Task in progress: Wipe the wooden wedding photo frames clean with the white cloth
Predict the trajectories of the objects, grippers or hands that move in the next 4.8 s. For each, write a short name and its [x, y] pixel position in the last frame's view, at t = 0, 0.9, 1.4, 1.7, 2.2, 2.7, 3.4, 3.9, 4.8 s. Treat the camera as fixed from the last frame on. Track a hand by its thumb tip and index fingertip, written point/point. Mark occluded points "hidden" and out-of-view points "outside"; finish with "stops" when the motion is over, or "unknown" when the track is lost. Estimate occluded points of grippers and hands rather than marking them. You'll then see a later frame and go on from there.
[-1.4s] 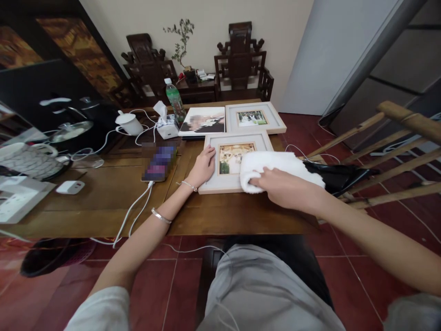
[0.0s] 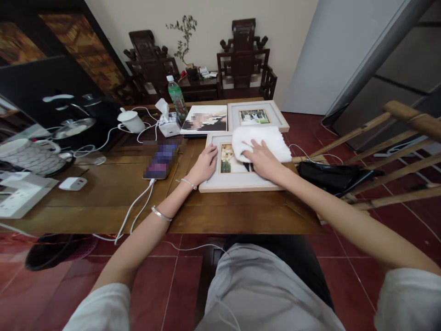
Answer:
white cloth: [260, 143] [266, 161] [261, 142] [262, 174] [251, 130] [251, 173] [237, 133] [244, 167] [271, 170]
left hand: [216, 157]/[222, 151] [216, 157]/[222, 151] [216, 158]/[223, 151] [216, 157]/[221, 150] [215, 157]/[221, 150] [215, 156]/[222, 150] [218, 149]/[216, 140] [217, 149]/[223, 147] [215, 158]/[221, 149]
right hand: [258, 160]/[240, 155] [268, 180]/[244, 177] [256, 157]/[241, 156] [262, 193]/[243, 199] [247, 148]/[233, 144] [250, 192]/[233, 198] [220, 150]/[215, 147] [232, 190]/[220, 188] [254, 187]/[245, 188]

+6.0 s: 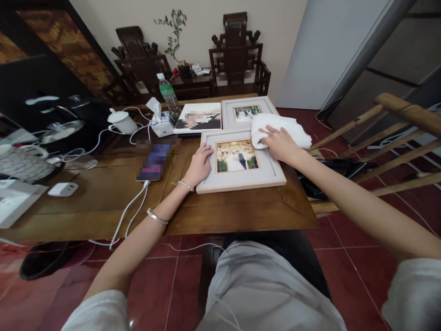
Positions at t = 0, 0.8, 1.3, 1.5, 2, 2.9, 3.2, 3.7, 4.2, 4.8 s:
white cloth: [280, 131] [229, 127] [267, 124] [283, 131] [287, 144] [293, 163] [264, 124] [272, 156] [261, 138] [263, 167]
right hand: [272, 143]/[261, 143] [220, 140]/[215, 140] [255, 134]/[248, 135] [272, 143]/[263, 144] [281, 157]/[270, 161] [290, 178]/[272, 181] [261, 140]/[249, 138] [262, 174]/[255, 179] [256, 154]/[239, 151] [258, 185]/[247, 190]

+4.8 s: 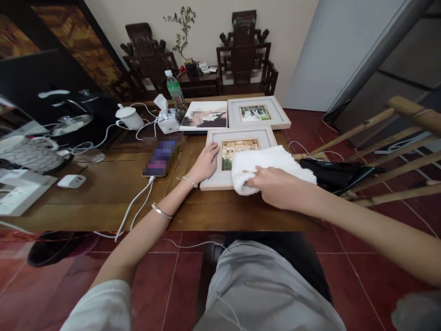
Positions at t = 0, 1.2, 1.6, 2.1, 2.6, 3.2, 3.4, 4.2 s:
white cloth: [269, 167] [256, 172] [253, 123] [255, 170] [238, 143] [233, 138] [235, 154] [235, 169]
left hand: [215, 155]/[222, 148] [215, 156]/[223, 147] [216, 155]/[223, 147] [217, 155]/[224, 147] [220, 147]/[219, 136] [213, 144]/[210, 126] unknown
right hand: [263, 185]/[252, 190] [250, 189]/[234, 191] [243, 142]/[234, 139] [249, 188]/[239, 195] [230, 160]/[219, 160] [220, 155]/[211, 155] [226, 172]/[217, 173] [220, 186]/[218, 191]

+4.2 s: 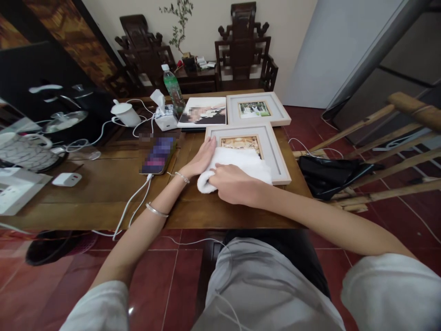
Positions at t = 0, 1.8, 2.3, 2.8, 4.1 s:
white cloth: [235, 166] hidden [285, 127] [311, 166] [273, 152]
left hand: [215, 143]/[217, 137] [221, 153]/[227, 146] [220, 154]/[226, 146] stops

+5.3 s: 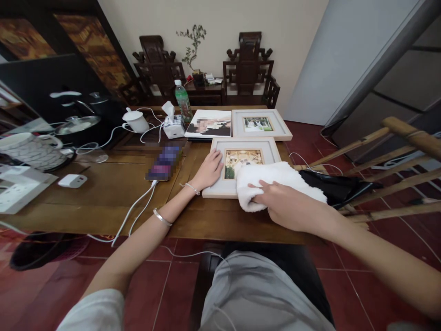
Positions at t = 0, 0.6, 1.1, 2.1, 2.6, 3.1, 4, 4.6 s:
white cloth: [276, 184] [268, 146] [273, 174] [264, 169] [264, 154] [255, 170] [247, 178] [242, 160]
left hand: [222, 163]/[224, 155] [223, 164]/[225, 155] [223, 164]/[226, 155] [221, 163]/[224, 156] [220, 164]/[224, 155] [220, 164]/[224, 155] [219, 154]/[223, 150] [214, 149]/[218, 140]
right hand: [272, 201]/[256, 204] [260, 163]/[250, 159] [270, 192]/[248, 188] [261, 185]/[243, 183] [256, 169]/[244, 167] [252, 186]/[233, 184] [239, 196]/[227, 196] [224, 174]/[221, 173]

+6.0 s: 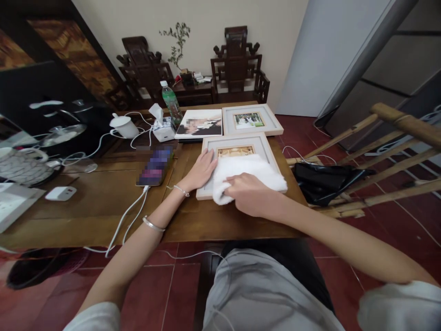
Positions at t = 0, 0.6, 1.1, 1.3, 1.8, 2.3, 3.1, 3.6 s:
white cloth: [248, 175] [256, 176] [308, 173] [292, 155] [232, 131] [253, 131] [287, 164] [265, 140]
left hand: [216, 160]/[214, 151] [211, 163]/[216, 154] [211, 163]/[217, 156] [212, 164]/[217, 156] stops
right hand: [237, 194]/[232, 199] [241, 195]/[238, 199] [291, 190]/[280, 192] [279, 170]/[271, 171] [222, 147]/[216, 146] [244, 143]/[238, 144] [279, 179]/[267, 182] [254, 156]/[250, 155]

